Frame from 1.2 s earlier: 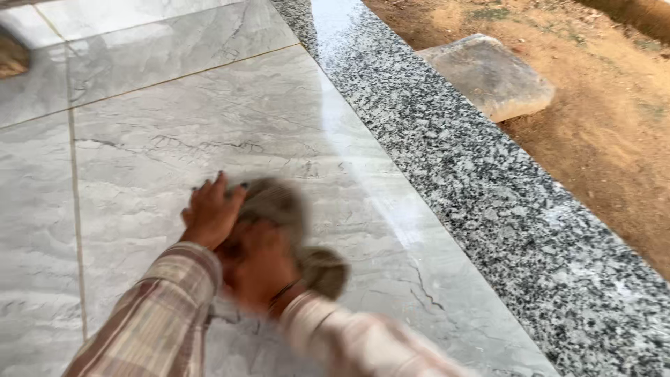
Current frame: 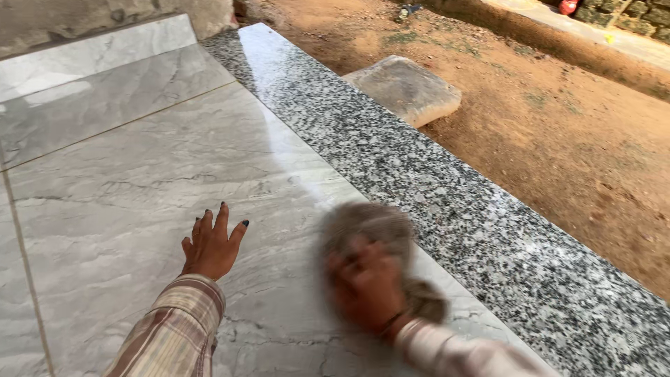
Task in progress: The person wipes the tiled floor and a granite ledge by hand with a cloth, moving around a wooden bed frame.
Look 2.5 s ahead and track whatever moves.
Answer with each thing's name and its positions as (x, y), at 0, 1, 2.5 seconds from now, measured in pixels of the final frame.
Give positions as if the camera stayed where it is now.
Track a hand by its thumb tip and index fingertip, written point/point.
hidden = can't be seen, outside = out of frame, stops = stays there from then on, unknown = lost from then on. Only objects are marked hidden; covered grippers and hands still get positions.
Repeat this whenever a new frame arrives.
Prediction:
brown wiping cloth: (375, 251) (632, 296) (220, 199)
left hand: (244, 225)/(223, 206) (229, 241)/(211, 215) (153, 274)/(167, 266)
right hand: (344, 284)/(340, 266) (559, 266)/(569, 269) (309, 148)/(315, 148)

